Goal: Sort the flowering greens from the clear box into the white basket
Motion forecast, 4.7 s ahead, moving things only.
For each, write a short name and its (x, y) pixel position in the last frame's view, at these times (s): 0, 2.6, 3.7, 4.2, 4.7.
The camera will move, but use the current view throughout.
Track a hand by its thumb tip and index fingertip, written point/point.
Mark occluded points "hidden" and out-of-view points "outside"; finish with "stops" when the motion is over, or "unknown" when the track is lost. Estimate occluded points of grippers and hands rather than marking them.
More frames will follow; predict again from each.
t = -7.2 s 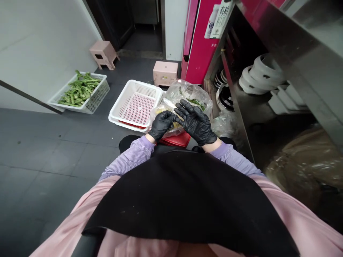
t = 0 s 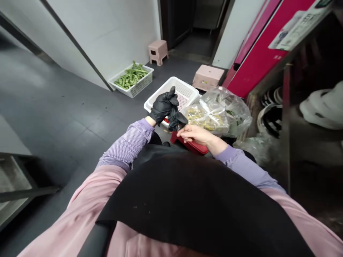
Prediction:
black glove: (177, 119) (205, 123) (228, 129) (231, 132) (231, 131)
black glove: (162, 106) (186, 125) (187, 126) (190, 133) (191, 135)
left hand: (178, 96)/(176, 98) (212, 113)/(212, 118) (199, 107)/(217, 113) (203, 122)/(217, 119) (203, 127)/(216, 126)
right hand: (179, 135)/(180, 137) (198, 132)/(203, 114) (215, 126)/(215, 126) (225, 123)/(227, 128) (219, 126)/(221, 133)

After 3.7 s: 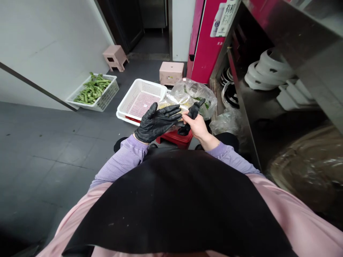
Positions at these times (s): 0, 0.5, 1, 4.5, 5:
black glove: (193, 114) (197, 116) (196, 115) (176, 104) (185, 104)
black glove: (156, 122) (163, 128) (164, 130) (171, 114) (177, 124)
left hand: (159, 102)/(177, 102) (168, 114)/(180, 107) (170, 119)/(182, 114) unknown
right hand: (181, 114)/(183, 115) (190, 109)/(193, 114) (185, 114)/(190, 120) (174, 111)/(178, 108) (177, 104)/(177, 108)

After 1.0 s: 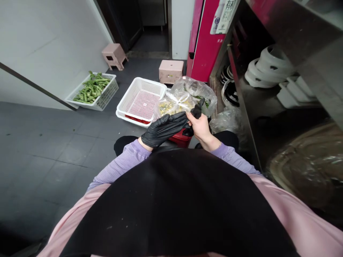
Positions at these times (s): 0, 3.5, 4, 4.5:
black glove: (196, 113) (175, 102) (184, 102) (191, 100)
black glove: (163, 128) (171, 113) (177, 123) (175, 121)
right hand: (184, 112)/(189, 118) (174, 109)/(178, 107) (177, 102)/(177, 106) (191, 91)/(187, 98)

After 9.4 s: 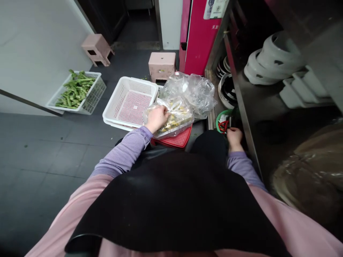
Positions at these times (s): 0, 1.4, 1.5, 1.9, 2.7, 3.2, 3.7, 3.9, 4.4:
clear plastic bag around box of flowering greens: (173, 116) (170, 122) stops
right hand: (227, 127)/(225, 125) (172, 109)/(170, 112) (171, 109)/(170, 112) (169, 111)/(169, 113) (167, 109)/(168, 111) (171, 111)/(172, 112) (171, 107)/(170, 109) stops

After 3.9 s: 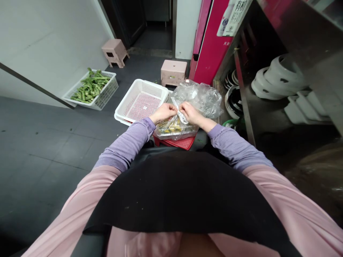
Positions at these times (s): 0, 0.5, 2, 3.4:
left hand: (176, 114)/(177, 114) (177, 114)/(177, 116) (176, 112)/(175, 112) (141, 130)/(142, 127)
right hand: (180, 111)/(181, 112) (182, 112)/(181, 113) (185, 121)/(186, 120) (218, 119)/(214, 117)

